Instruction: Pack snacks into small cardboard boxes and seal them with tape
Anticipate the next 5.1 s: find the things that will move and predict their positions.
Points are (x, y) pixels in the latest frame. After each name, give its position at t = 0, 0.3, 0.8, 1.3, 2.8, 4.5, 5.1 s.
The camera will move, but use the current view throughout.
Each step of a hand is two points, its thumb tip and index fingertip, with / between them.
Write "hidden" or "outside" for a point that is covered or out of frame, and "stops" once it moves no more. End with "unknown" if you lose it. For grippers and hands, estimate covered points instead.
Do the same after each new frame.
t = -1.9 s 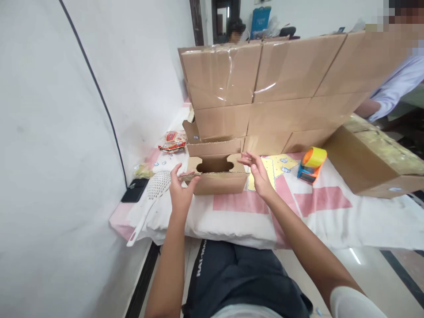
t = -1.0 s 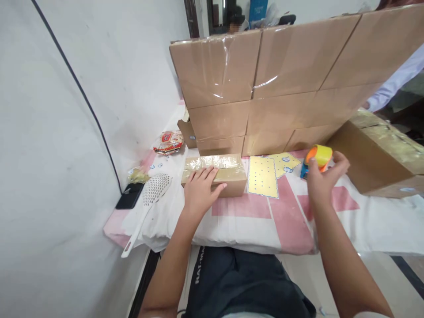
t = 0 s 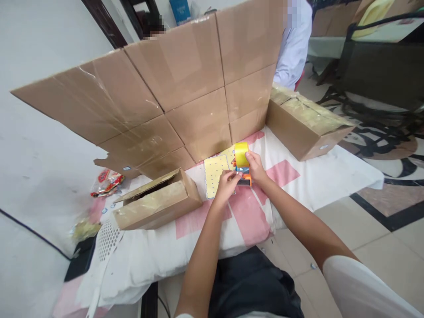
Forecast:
small cardboard box: (159, 201) (159, 201) (159, 201) (159, 201) (152, 211) (163, 204) (151, 228)
orange and blue tape dispenser with yellow roll: (242, 164) (246, 159) (252, 162) (252, 169) (252, 164) stops
left hand: (241, 172)/(242, 175) (248, 173)/(251, 176) (249, 186)/(247, 196) (252, 189)/(251, 198) (120, 216)/(122, 206) (143, 223)/(148, 210) (143, 251)/(137, 238)
right hand: (244, 152)/(238, 160) (255, 146)/(247, 158) (266, 140)/(254, 151) (256, 143)/(248, 155) (133, 224)/(149, 217) (137, 188)/(160, 179) (183, 266)/(173, 207)

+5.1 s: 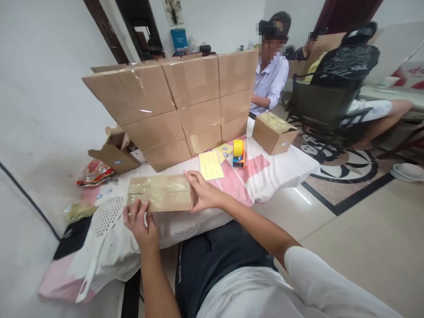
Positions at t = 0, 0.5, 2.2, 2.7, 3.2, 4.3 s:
small cardboard box: (160, 193) hidden (260, 124) stops
small cardboard box: (114, 155) (114, 155) (107, 152) (85, 191) (176, 182) (173, 183)
red and white snack bag: (95, 174) (95, 174) (95, 174) (95, 174) (95, 174) (60, 154)
left hand: (151, 213)/(146, 203) (175, 202)/(167, 193) (101, 152)/(101, 156) (22, 240)/outside (117, 201)/(121, 205) (22, 172)/(27, 168)

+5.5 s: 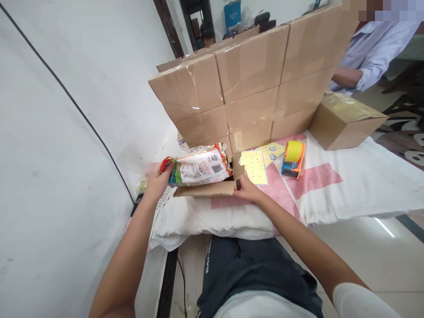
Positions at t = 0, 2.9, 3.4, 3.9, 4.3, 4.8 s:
small cardboard box: (205, 177) (203, 187) (211, 186) (215, 181) (220, 183) (220, 181)
red and white snack bag: (197, 167) (210, 185) (210, 185) (210, 185) hidden hidden
right hand: (227, 191)/(229, 175) (236, 189)/(236, 163) (235, 192)/(229, 171) (232, 175)/(233, 149) (233, 166)/(230, 151) (234, 175)/(230, 170)

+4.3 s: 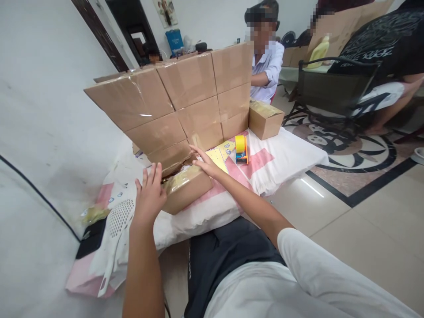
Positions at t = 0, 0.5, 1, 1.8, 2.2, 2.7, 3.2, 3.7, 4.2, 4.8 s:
orange and blue tape dispenser with yellow roll: (241, 149) (241, 149) (241, 149) (237, 149) (241, 150) (234, 159) (234, 161) stops
left hand: (161, 187)/(160, 164) (194, 183)/(180, 173) (191, 183)/(183, 175) (189, 185)/(184, 174) (185, 181)/(180, 171) (233, 164)/(232, 162) (236, 167)/(236, 171) (235, 165)/(237, 167) (239, 171)/(239, 174) (242, 179)/(242, 183)
right hand: (192, 161)/(187, 149) (195, 169)/(191, 166) (196, 172)/(190, 165) (234, 144)/(237, 146) (241, 145)/(240, 144) (234, 150)/(232, 153) (230, 154)/(230, 157) (229, 155)/(230, 155) (233, 151)/(236, 158) (237, 149)/(238, 158)

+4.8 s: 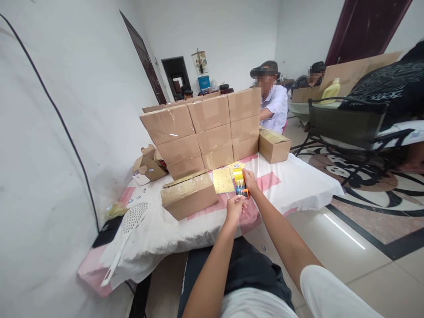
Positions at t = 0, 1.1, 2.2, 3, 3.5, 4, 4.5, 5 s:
orange and blue tape dispenser with yellow roll: (239, 181) (241, 182) (247, 189) (259, 180) (247, 199) (255, 198) (248, 214) (242, 221)
left hand: (246, 196)/(246, 201) (248, 208)/(248, 214) (245, 207)/(245, 213) (242, 219)/(245, 222) (242, 218)/(245, 222) (241, 228)/(243, 232) (242, 235)/(241, 244) (239, 240)/(243, 245)
right hand: (242, 168)/(244, 177) (239, 171)/(239, 175) (248, 169)/(245, 174) (260, 168)/(257, 170) (252, 177)/(247, 181) (269, 178)/(264, 183) (264, 186)/(256, 190) (244, 199)/(243, 206)

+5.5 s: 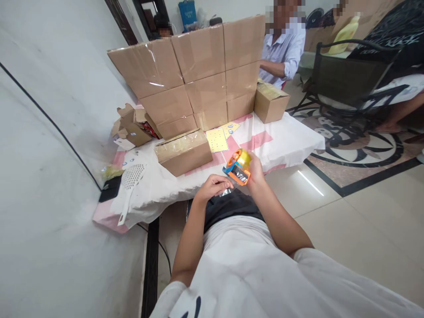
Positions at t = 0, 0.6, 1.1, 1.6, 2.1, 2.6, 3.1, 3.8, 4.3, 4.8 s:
left hand: (230, 184)/(233, 188) (208, 167)/(209, 171) (199, 164)/(202, 166) (186, 165)/(190, 167) (192, 168)/(196, 170) (207, 173)/(210, 170) (173, 172)/(176, 172) (196, 147)/(190, 135) (195, 147)/(197, 140) (195, 147)/(200, 141)

